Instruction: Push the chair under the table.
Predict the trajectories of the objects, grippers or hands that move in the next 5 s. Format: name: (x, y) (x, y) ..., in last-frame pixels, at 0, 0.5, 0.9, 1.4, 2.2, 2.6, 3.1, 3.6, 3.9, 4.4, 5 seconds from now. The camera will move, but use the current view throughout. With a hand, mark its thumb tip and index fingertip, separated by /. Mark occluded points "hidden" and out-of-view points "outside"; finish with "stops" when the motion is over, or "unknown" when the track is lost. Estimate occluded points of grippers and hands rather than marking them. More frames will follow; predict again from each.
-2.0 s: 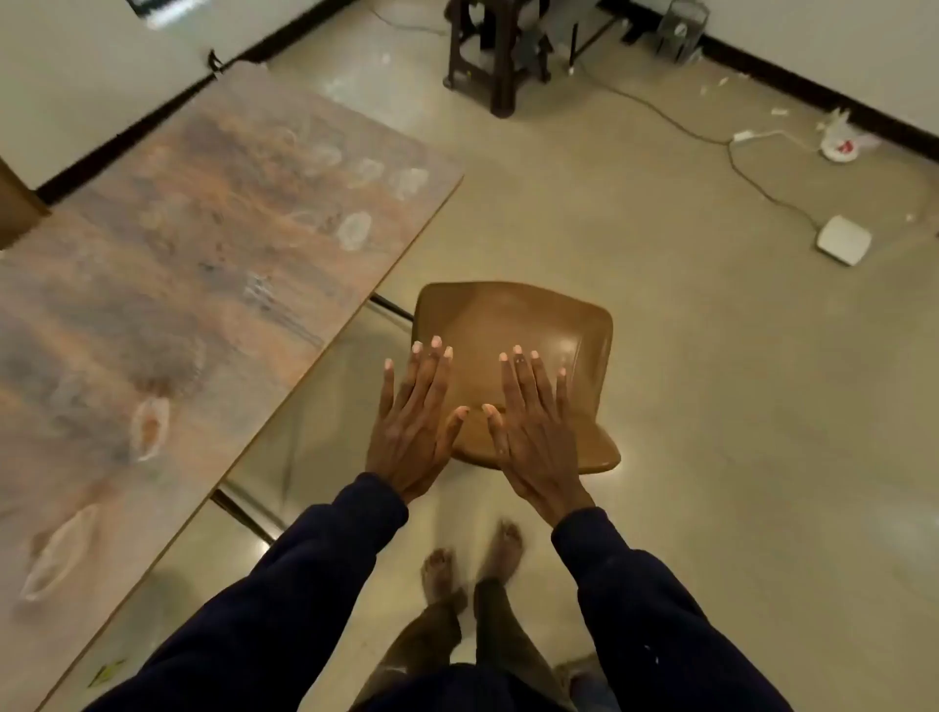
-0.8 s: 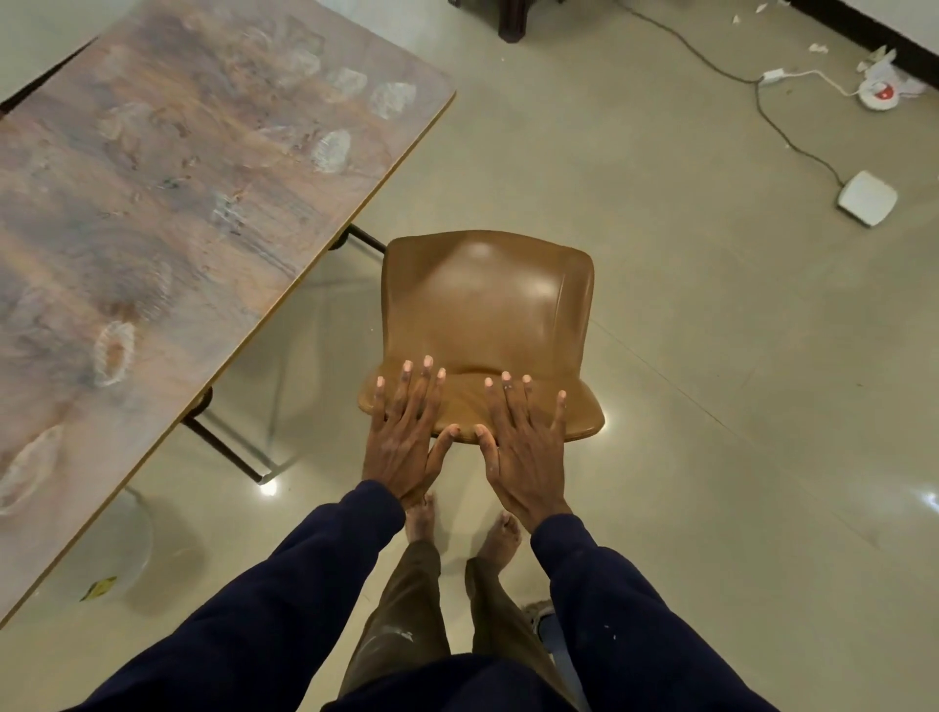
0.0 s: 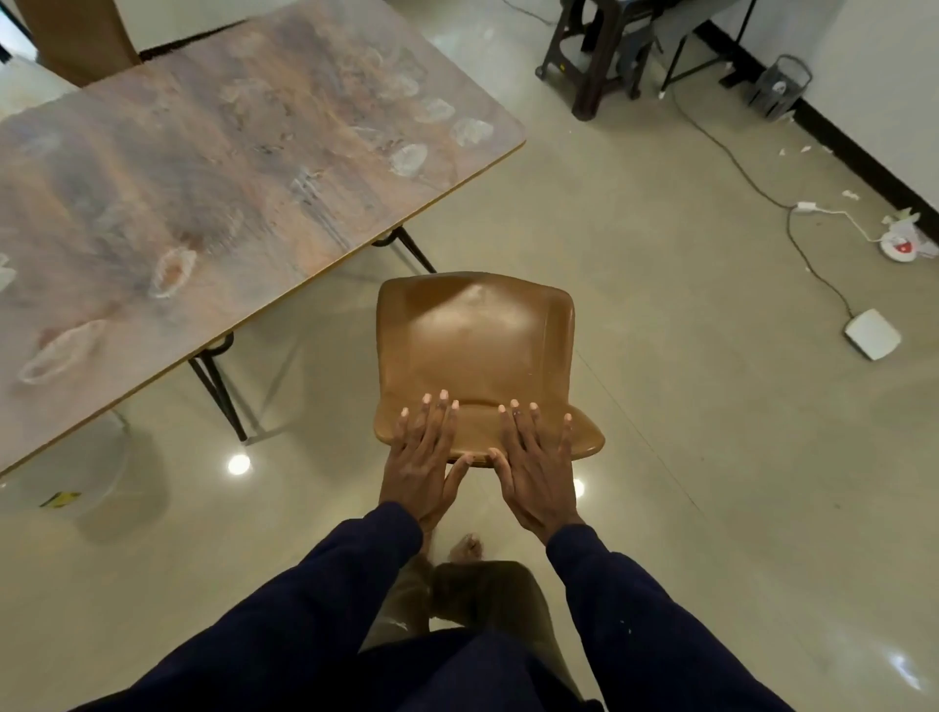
brown leather chair: (478, 370) (495, 377) (493, 379) (481, 390) (472, 377) (485, 367) (498, 370) (523, 376) (502, 374) (436, 359) (394, 374)
left hand: (467, 450)/(446, 407) (482, 462)/(453, 421) (474, 456)/(446, 417) (471, 487)/(446, 444) (532, 478)/(495, 457) (528, 475)/(491, 450) (552, 448)/(506, 441) (601, 417)/(557, 422) (566, 412)/(524, 417) (483, 405)/(440, 400) (390, 451)/(352, 432)
right hand: (493, 446)/(508, 416) (510, 468)/(515, 424) (521, 472)/(521, 430) (524, 496)/(524, 442) (559, 432)/(536, 393) (569, 442)/(546, 402) (595, 429)/(562, 395) (607, 378)/(568, 358) (579, 368)/(541, 346) (522, 371)/(493, 345) (450, 437)/(435, 401)

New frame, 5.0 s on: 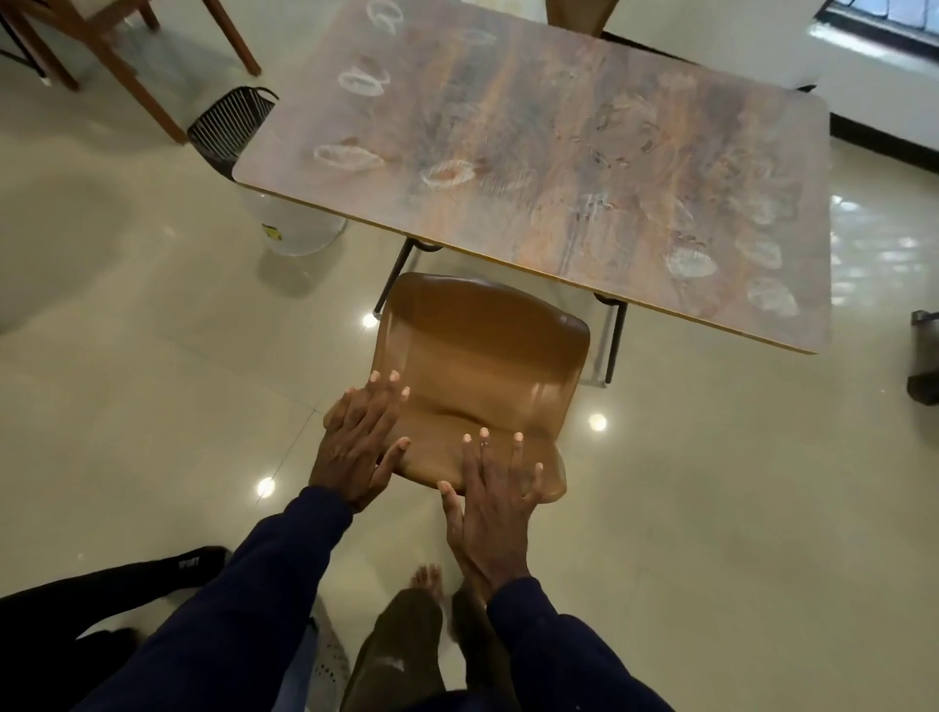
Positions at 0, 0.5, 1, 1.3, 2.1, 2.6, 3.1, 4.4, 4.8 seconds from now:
brown leather chair: (469, 389) (466, 395) (459, 416) (456, 424) (455, 434) stops
left hand: (401, 432)/(398, 389) (389, 466)/(398, 424) (379, 505)/(390, 454) (367, 515)/(378, 462) (365, 530)/(381, 476) (388, 525)/(397, 470) (371, 535)/(385, 477) (362, 547)/(379, 500) (370, 540)/(383, 495)
right hand: (446, 479)/(473, 441) (428, 495)/(466, 456) (426, 524)/(455, 481) (403, 540)/(443, 500) (400, 547)/(440, 509) (422, 540)/(461, 497) (401, 553)/(448, 513) (397, 563)/(430, 535) (408, 555)/(436, 525)

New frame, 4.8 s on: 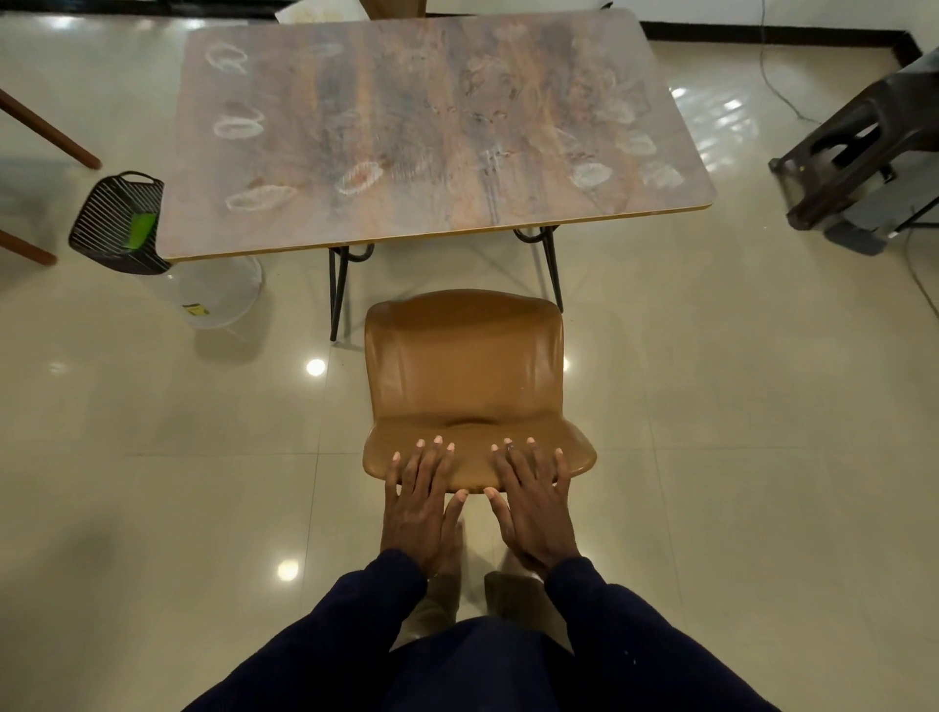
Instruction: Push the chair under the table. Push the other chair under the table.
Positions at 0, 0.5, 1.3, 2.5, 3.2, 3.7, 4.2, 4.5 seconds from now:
left hand: (455, 486)/(445, 452) (462, 489)/(451, 457) (452, 496)/(442, 457) (558, 481)/(530, 434) (696, 343)/(655, 330) (745, 211)/(703, 210) (785, 104)/(744, 124) (776, 64)/(739, 82)
right hand: (491, 481)/(498, 455) (500, 479)/(500, 452) (482, 501)/(493, 463) (598, 485)/(599, 436) (738, 338)/(726, 312) (777, 207)/(761, 193) (807, 100)/(783, 95) (799, 51)/(776, 49)

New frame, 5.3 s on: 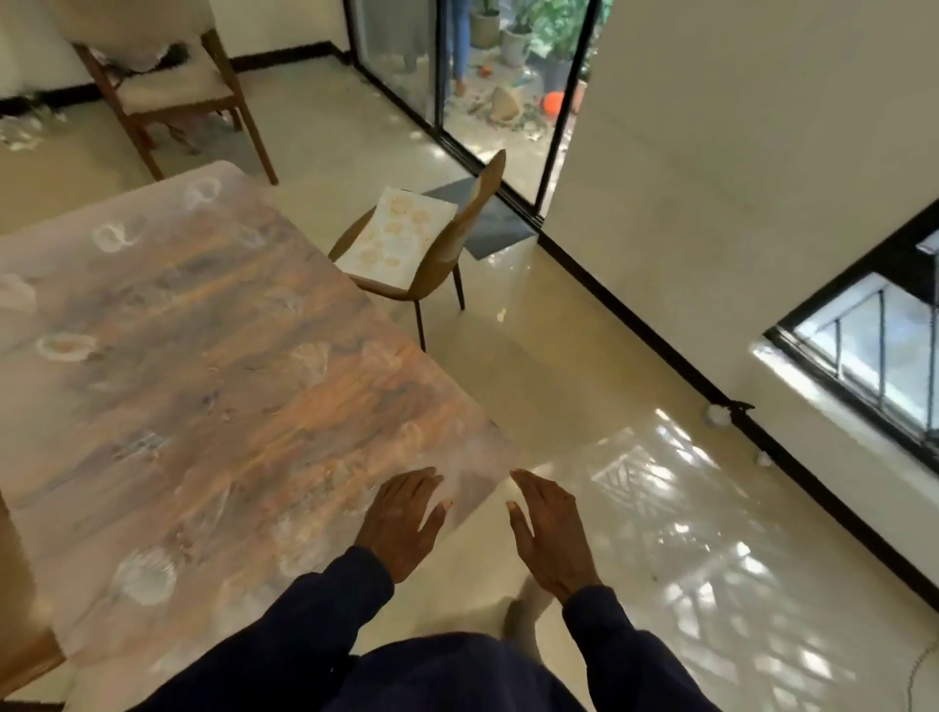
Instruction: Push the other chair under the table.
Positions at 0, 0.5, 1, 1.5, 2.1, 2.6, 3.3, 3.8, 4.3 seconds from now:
brown chair with patterned mat: (420, 247) (420, 247) (420, 247) (420, 247) (434, 206) (433, 220) (460, 220) (482, 218) (481, 210)
left hand: (447, 492)/(440, 477) (514, 401)/(495, 397) (514, 291)/(497, 290) (517, 211)/(497, 213) (495, 178)/(474, 181) (492, 190)/(469, 201) (535, 187)/(515, 198) (558, 189)/(539, 210) (551, 183)/(533, 202)
right hand: (517, 497)/(516, 471) (566, 383)/(555, 368) (557, 279)/(545, 272) (540, 199)/(529, 188) (504, 157)/(490, 159) (505, 178)/(486, 181) (537, 176)/(514, 181) (563, 182)/(537, 185) (555, 177)/(528, 182)

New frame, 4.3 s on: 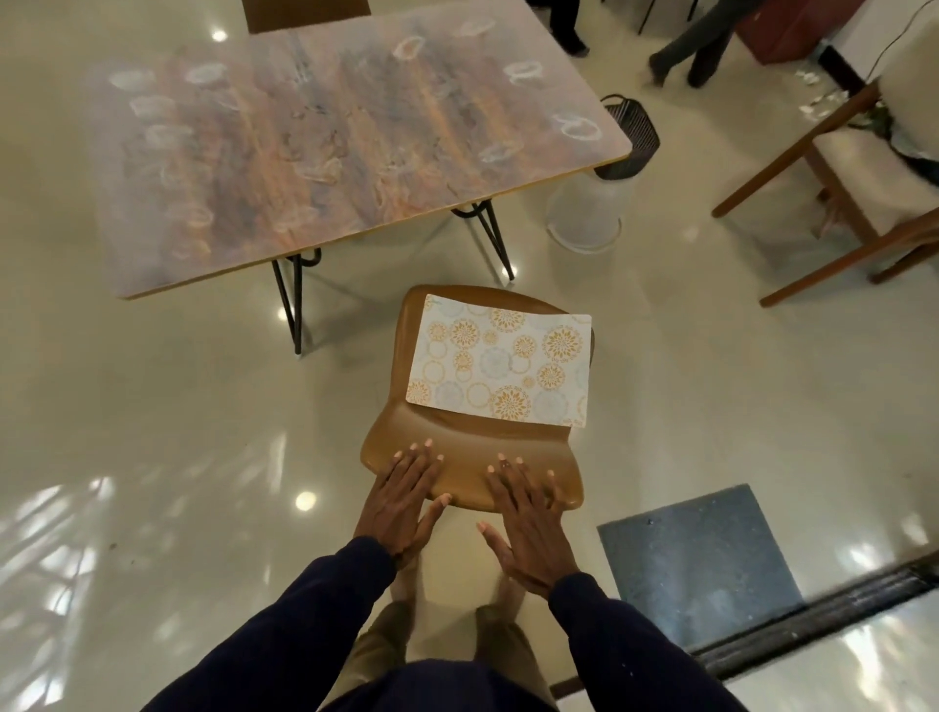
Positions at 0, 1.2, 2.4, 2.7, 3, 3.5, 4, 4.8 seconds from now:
brown chair with patterned mat: (484, 399) (456, 333) (453, 331) (449, 330) (455, 339) stops
left hand: (443, 488)/(435, 456) (479, 372)/(458, 359) (472, 366)/(454, 353) (458, 366)/(443, 353) (474, 369)/(454, 358) (473, 380)/(460, 357) (475, 381)/(463, 360) (490, 385)/(475, 363)
right hand: (478, 523)/(492, 474) (522, 380)/(510, 348) (512, 356)/(504, 345) (500, 361)/(495, 348) (511, 354)/(496, 343) (503, 371)/(500, 357) (509, 377)/(500, 354) (523, 381)/(512, 358)

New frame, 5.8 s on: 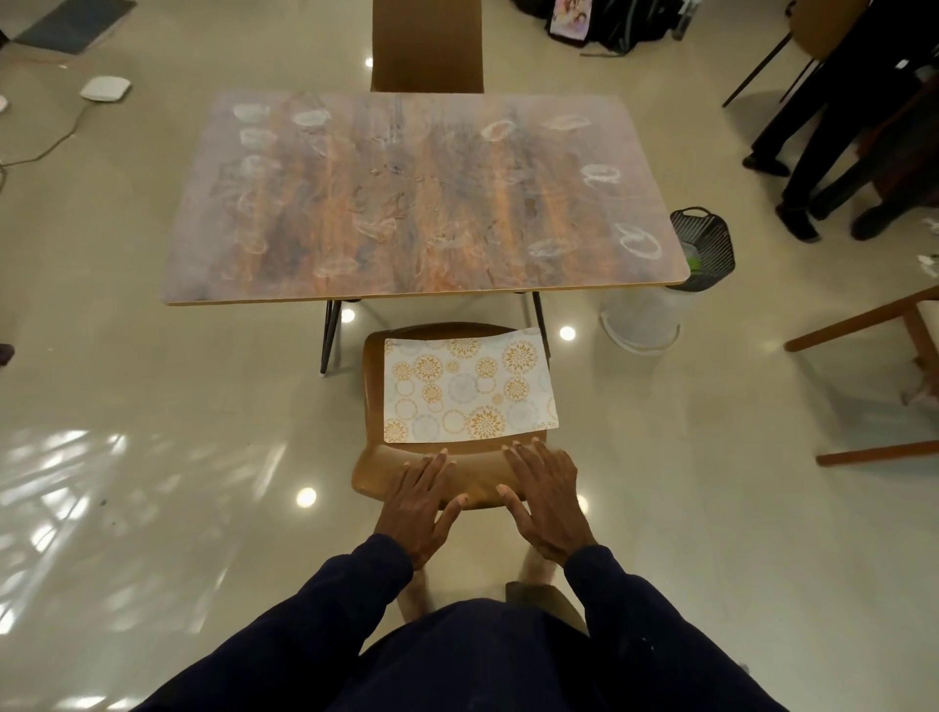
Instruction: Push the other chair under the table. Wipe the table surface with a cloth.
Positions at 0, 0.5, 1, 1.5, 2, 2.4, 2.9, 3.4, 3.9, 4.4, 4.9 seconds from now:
green cloth: (691, 260) (691, 260) (691, 260) (691, 260) (691, 260) (691, 260) (691, 260) (691, 260) (675, 267) (720, 197) (695, 194)
left hand: (458, 493)/(449, 470) (614, 426)/(590, 419) (719, 348)/(691, 356) (758, 249)/(730, 260) (759, 202)/(732, 218) (761, 192)/(745, 199) (717, 210)/(708, 206) (691, 234)/(678, 238) (688, 229)/(671, 238) (717, 187)/(701, 192) (696, 218)/(676, 225)
right hand: (501, 481)/(506, 453) (672, 421)/(652, 405) (775, 352)/(752, 342) (802, 256)/(785, 253) (792, 204)/(770, 207) (784, 185)/(762, 192) (740, 226)/(728, 215) (704, 268)/(691, 255) (689, 275)/(677, 262) (737, 200)/(732, 199) (705, 194)/(702, 188)

